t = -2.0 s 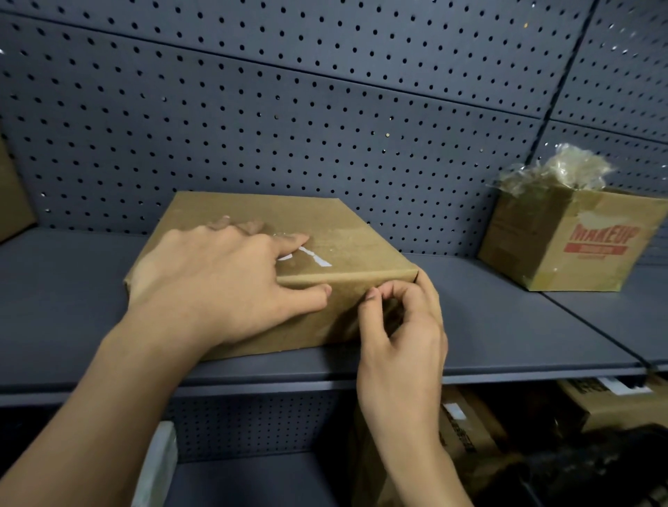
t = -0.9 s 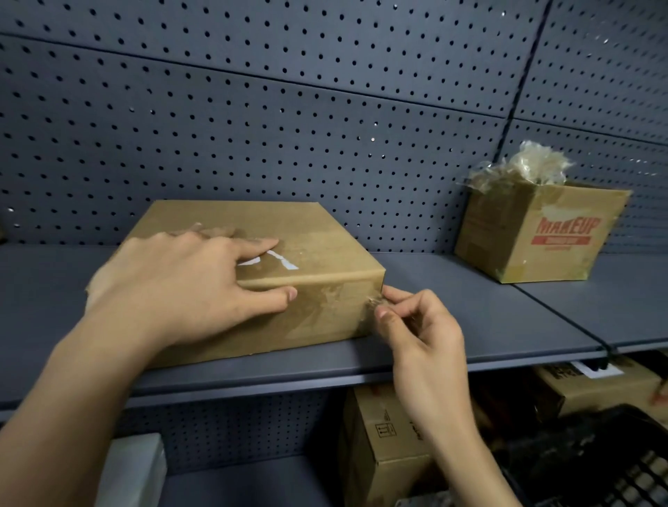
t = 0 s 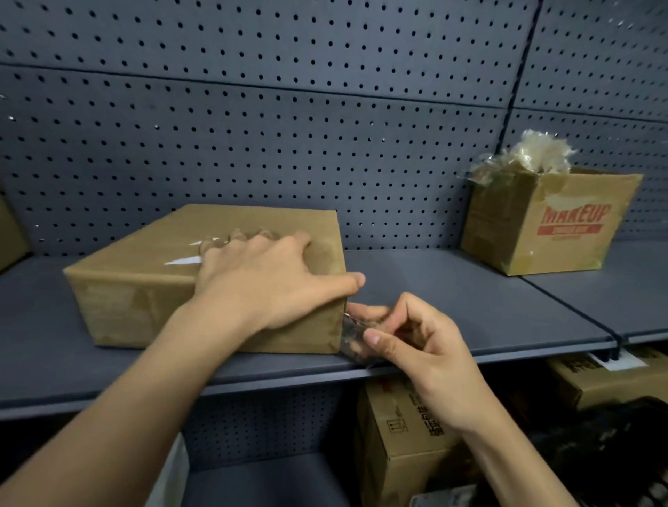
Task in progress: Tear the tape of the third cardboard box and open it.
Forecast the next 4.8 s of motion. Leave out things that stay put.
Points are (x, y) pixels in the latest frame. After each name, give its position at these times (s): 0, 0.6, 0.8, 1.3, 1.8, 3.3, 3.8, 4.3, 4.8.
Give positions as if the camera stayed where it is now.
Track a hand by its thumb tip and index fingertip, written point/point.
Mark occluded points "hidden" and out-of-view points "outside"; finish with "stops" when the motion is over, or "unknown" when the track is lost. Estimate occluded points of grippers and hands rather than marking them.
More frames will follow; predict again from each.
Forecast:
flat brown cardboard box with torn white label: (221, 274) (202, 284) (189, 291) (167, 297) (164, 297) (163, 301) (153, 302) (171, 300) (206, 302)
clear packing tape: (358, 338) (351, 332) (354, 308) (310, 348) (275, 358) (307, 295) (289, 319) (290, 325) (350, 307)
left hand: (369, 274)/(313, 242) (330, 293)/(302, 253) (301, 305)/(292, 253) (254, 320)/(266, 252) (254, 318)/(263, 249) (249, 322)/(263, 249) (218, 338)/(253, 260) (269, 331)/(263, 265) (237, 357)/(281, 262)
right hand: (369, 330)/(385, 343) (376, 315)/(391, 327) (396, 298)/(411, 305) (352, 373)/(328, 303) (277, 374)/(266, 353) (312, 301)/(306, 288) (294, 345)/(289, 305) (294, 320)/(285, 319) (360, 303)/(356, 312)

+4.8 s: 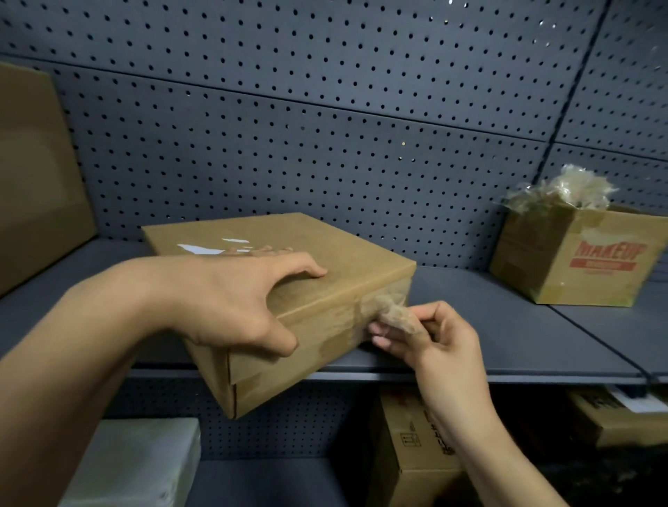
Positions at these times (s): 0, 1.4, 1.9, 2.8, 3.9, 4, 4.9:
flat brown cardboard box with torn white label: (273, 295) (264, 288) (261, 287) (264, 281) (266, 282) (265, 282) (264, 293)
clear packing tape: (392, 315) (360, 327) (413, 326) (395, 320) (405, 318) (406, 317) (420, 327)
left hand: (298, 347)/(338, 267) (327, 321)/(290, 269) (311, 335)/(274, 269) (355, 277)/(297, 259) (339, 281)/(312, 241) (340, 282)/(313, 242) (300, 292)/(298, 258)
right hand: (402, 312)/(398, 320) (363, 321)/(363, 306) (437, 318)/(434, 317) (376, 319)/(375, 309) (429, 302)/(428, 307) (427, 302)/(427, 307) (424, 304)/(419, 292)

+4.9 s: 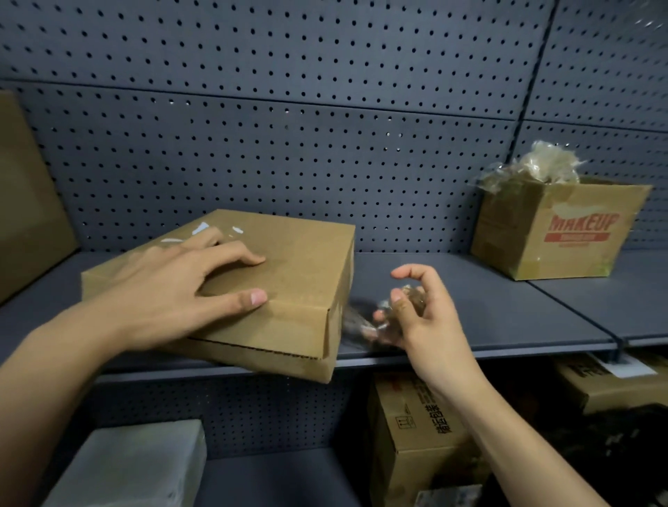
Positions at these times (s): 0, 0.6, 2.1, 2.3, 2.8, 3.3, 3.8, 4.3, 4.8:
flat brown cardboard box with torn white label: (232, 291) (247, 289) (252, 286) (251, 288) (235, 292) stops
clear packing tape: (391, 312) (401, 286) (397, 290) (393, 292) (383, 294) (381, 294) (383, 294) (382, 300) (388, 301)
left hand: (261, 287)/(267, 255) (362, 321)/(331, 249) (325, 308)/(295, 263) (320, 314)/(290, 265) (331, 310)/(282, 272) stops
right hand: (394, 290)/(388, 278) (370, 300)/(382, 265) (363, 287)/(373, 269) (354, 289)/(377, 288) (345, 287)/(376, 295) (348, 285)/(376, 299) (354, 291)/(378, 302) (350, 288)/(372, 302) (350, 288)/(379, 284)

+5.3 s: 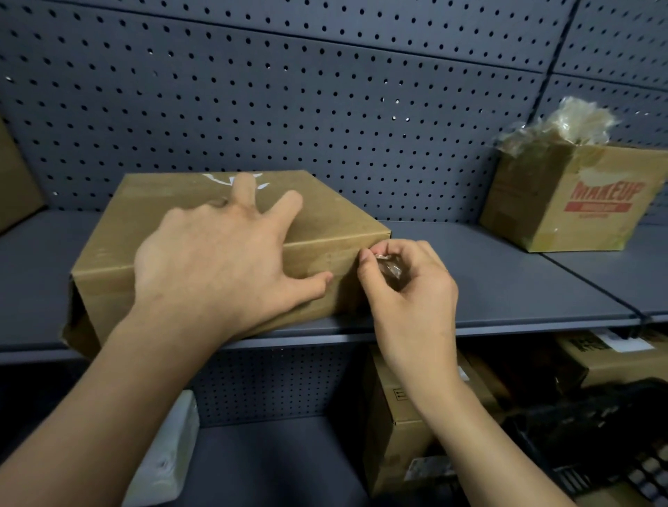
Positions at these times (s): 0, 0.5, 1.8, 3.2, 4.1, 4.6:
flat brown cardboard box with torn white label: (223, 255) (224, 255) (229, 251) (229, 241) (218, 244) (210, 250)
clear packing tape: (391, 270) (392, 270) (397, 274) (384, 296) (384, 283) (389, 275)
left hand: (346, 277)/(284, 231) (343, 277)/(282, 231) (342, 274)/(283, 224) (362, 249)/(321, 217) (340, 263)/(310, 224) (331, 262)/(304, 223)
right hand: (362, 249)/(366, 261) (366, 255)/(365, 268) (385, 262)/(389, 289) (382, 278)/(370, 278) (398, 264)/(378, 265) (393, 249)/(360, 239)

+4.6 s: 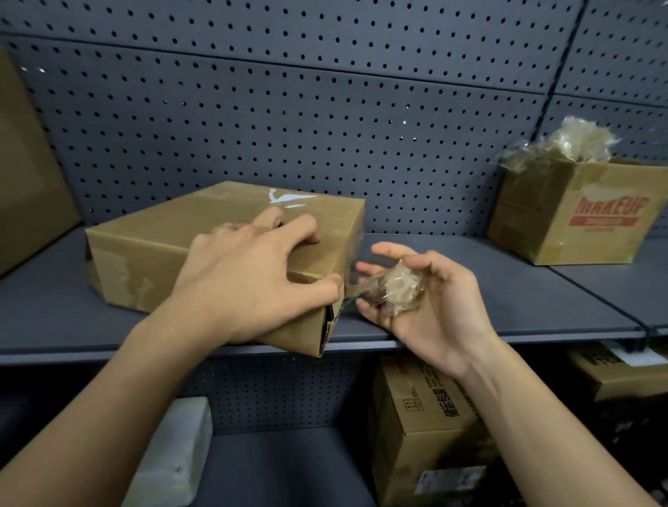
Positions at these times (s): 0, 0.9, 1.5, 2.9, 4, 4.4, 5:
flat brown cardboard box with torn white label: (236, 263) (236, 265) (237, 265) (242, 270) (268, 273) stops
clear packing tape: (397, 287) (377, 287) (371, 287) (386, 282) (415, 290) (432, 279) (420, 295)
left hand: (344, 275)/(319, 239) (342, 276)/(317, 240) (342, 279)/(317, 239) (333, 285)/(336, 224) (314, 301)/(318, 250) stops
right hand: (400, 263)/(370, 254) (409, 263)/(345, 246) (348, 289)/(347, 283) (389, 278)/(368, 251) (400, 285)/(392, 267) (394, 287)/(427, 250) (423, 309)/(406, 273)

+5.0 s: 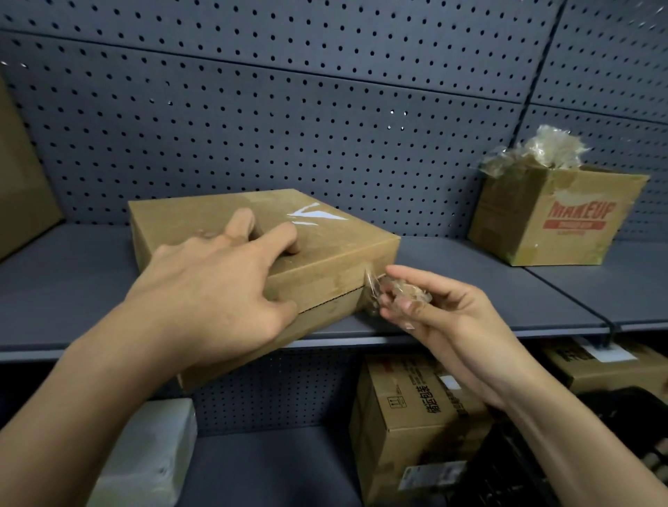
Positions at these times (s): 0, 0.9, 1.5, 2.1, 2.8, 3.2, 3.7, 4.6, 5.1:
flat brown cardboard box with torn white label: (253, 272) (255, 272) (268, 274) (247, 263) (243, 263) (234, 261) (228, 260) (250, 259) (316, 259)
clear packing tape: (399, 293) (384, 292) (421, 288) (414, 286) (416, 291) (410, 271) (379, 286) (439, 273) (563, 164)
left hand: (295, 299)/(300, 251) (298, 302)/(301, 250) (318, 320)/(299, 259) (353, 282)/(297, 241) (353, 281)/(305, 250) (336, 289)/(302, 245) (324, 293)/(299, 241) (350, 293)/(319, 247) (419, 295)/(373, 263)
right hand: (402, 307)/(386, 272) (374, 302)/(389, 257) (411, 281)/(414, 285) (391, 283)/(403, 290) (402, 278)/(429, 286) (386, 271)/(398, 250) (386, 279)/(355, 253) (450, 250)/(441, 253) (567, 164)/(582, 144)

